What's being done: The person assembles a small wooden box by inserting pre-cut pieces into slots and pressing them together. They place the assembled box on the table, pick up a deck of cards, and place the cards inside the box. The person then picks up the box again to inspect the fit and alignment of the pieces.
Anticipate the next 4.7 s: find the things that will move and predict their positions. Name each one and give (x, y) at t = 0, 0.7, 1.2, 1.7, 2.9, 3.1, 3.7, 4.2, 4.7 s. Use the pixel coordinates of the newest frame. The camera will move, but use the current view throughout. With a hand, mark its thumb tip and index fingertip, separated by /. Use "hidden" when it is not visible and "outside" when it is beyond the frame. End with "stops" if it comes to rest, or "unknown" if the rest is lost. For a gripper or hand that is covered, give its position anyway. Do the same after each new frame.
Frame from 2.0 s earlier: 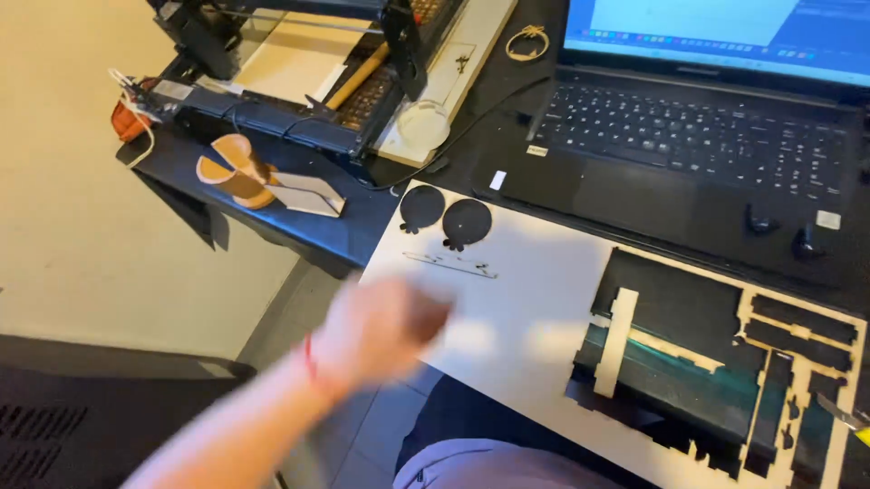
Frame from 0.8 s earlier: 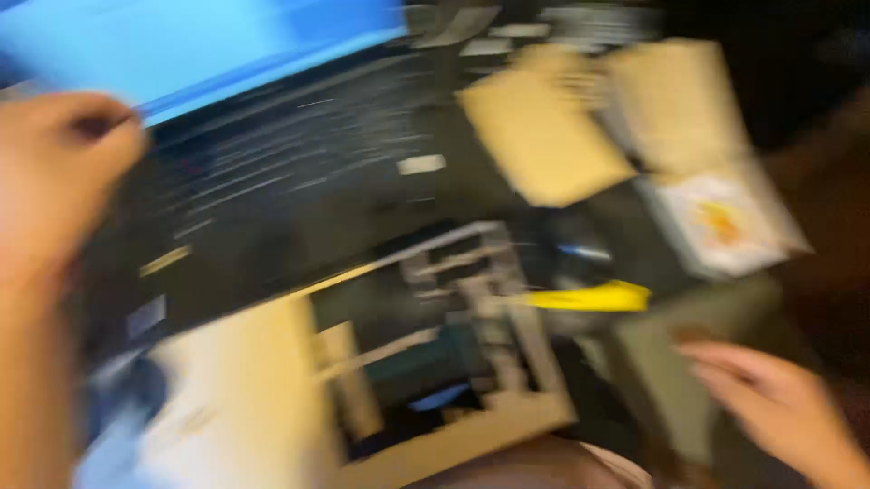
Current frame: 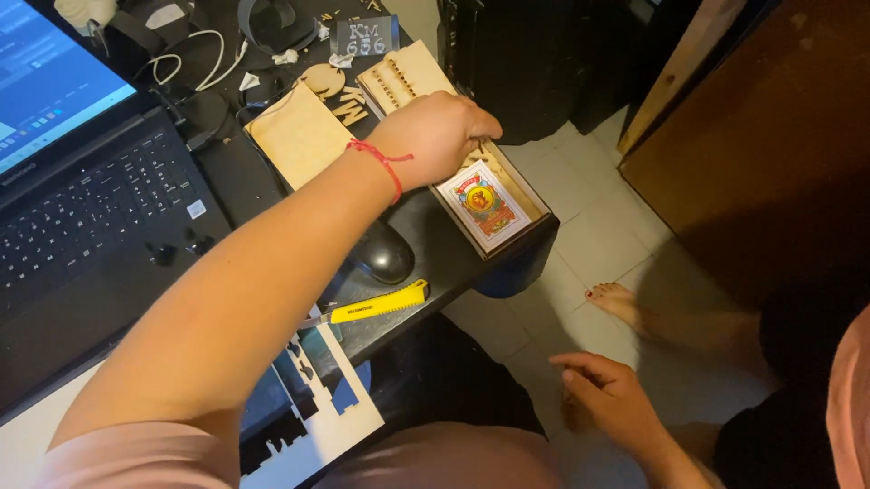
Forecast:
engraved wooden box with hinged lid: (489, 201) (467, 194) (463, 196) (467, 200) (488, 183) (484, 185) (477, 185) (473, 185) (498, 161)
left hand: (459, 134)/(473, 142) (368, 87)/(360, 63) (373, 84)/(383, 63) (437, 113)/(454, 97) (441, 214)/(442, 158) (448, 208)/(442, 159) (451, 215)/(453, 165) (398, 177)/(421, 146) (335, 259)/(343, 215)
right hand: (567, 374)/(551, 364) (549, 356)/(532, 342) (561, 267)/(552, 241) (542, 244)/(561, 186) (538, 222)/(546, 197) (537, 222)/(542, 204) (538, 246)/(543, 210) (526, 252)/(530, 219) (459, 240)/(494, 125)

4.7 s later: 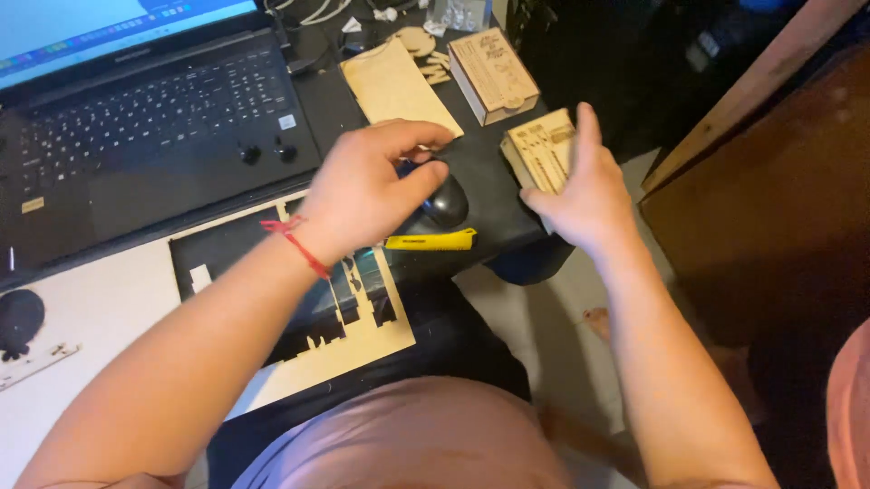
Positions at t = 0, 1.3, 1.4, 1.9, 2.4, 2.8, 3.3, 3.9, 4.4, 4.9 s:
engraved wooden box with hinged lid: (546, 160) (586, 397) (592, 399) (617, 396) (615, 359) (621, 344) (629, 355) (627, 356) (632, 360) (642, 360)
left hand: (445, 169)/(454, 139) outside/(611, 195) outside/(623, 203) (682, 484)/(595, 187) (646, 418)/(612, 356) (631, 445)/(595, 347) (594, 458)/(617, 399) (575, 480)/(604, 395) (580, 450)/(612, 427) (550, 488)/(589, 415)
right hand: (527, 197)/(582, 104) outside/(674, 285) outside/(673, 284) outside/(656, 281) (592, 431)/(652, 270) (588, 420)/(701, 282) (579, 425)/(721, 293) (579, 434)/(718, 300) (576, 434)/(733, 312) (575, 429)/(746, 332)

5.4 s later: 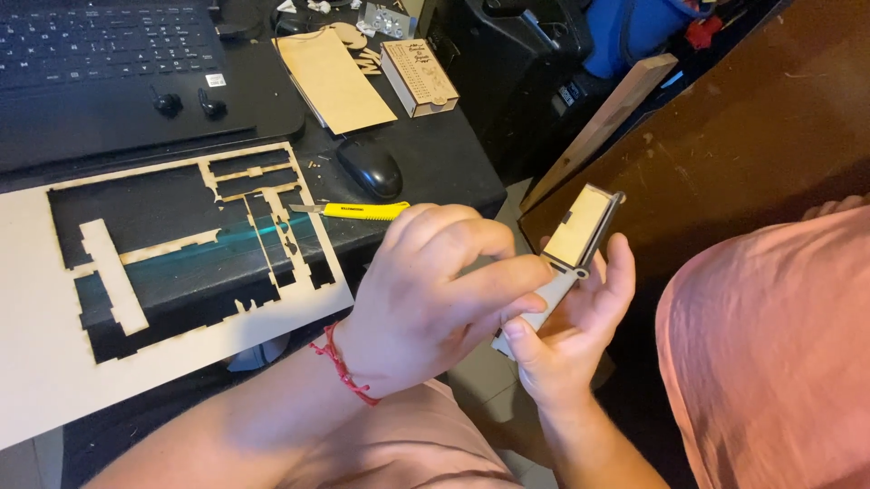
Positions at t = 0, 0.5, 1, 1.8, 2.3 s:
engraved wooden box with hinged lid: (561, 268) (564, 273) (556, 270) (570, 312) (567, 310)
left hand: (529, 310)/(537, 282) (531, 312)/(548, 288) (521, 296)/(549, 298) (546, 401)/(569, 287) (546, 398)/(561, 311)
right hand: (516, 324)/(619, 242) (513, 333)/(612, 247) (510, 333)/(599, 244) (534, 386)/(625, 266) (561, 418)/(630, 293)

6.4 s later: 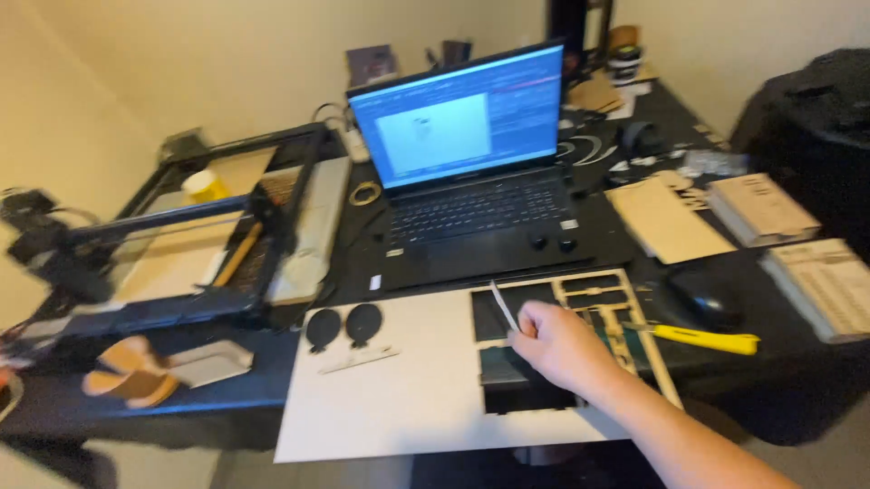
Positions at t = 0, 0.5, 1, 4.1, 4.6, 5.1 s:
wide flat wooden strip: (506, 311) (730, 258) (683, 413) hidden hidden hidden
thin notched wooden strip: (359, 360) (359, 360) (359, 360) (332, 190) (334, 193) (338, 201)
right hand: (514, 337)/(533, 345) (702, 287)/(720, 290) (696, 445)/(674, 417) unknown

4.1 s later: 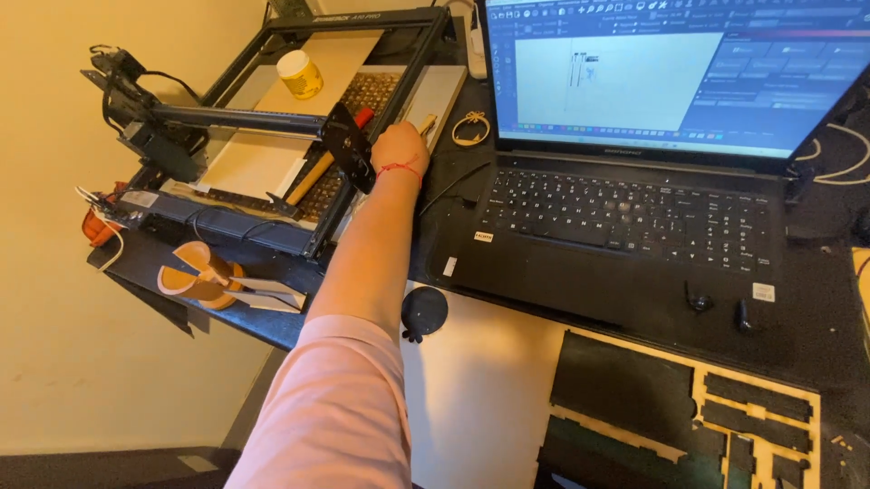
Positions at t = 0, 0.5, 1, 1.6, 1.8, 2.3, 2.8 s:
large plywood sheet with cutouts: (557, 407) (557, 407) (557, 407) (513, 410) (491, 412) (403, 396) (373, 431)
thin notched wooden strip: (426, 126) (427, 128) (426, 152) (424, 193) (424, 193) hidden hidden
left hand: (416, 137)/(408, 143) (413, 141)/(409, 143) (298, 329)/(303, 317) (324, 413)/(342, 379) (297, 433)/(313, 394) outside/(186, 432) outside/(209, 471)

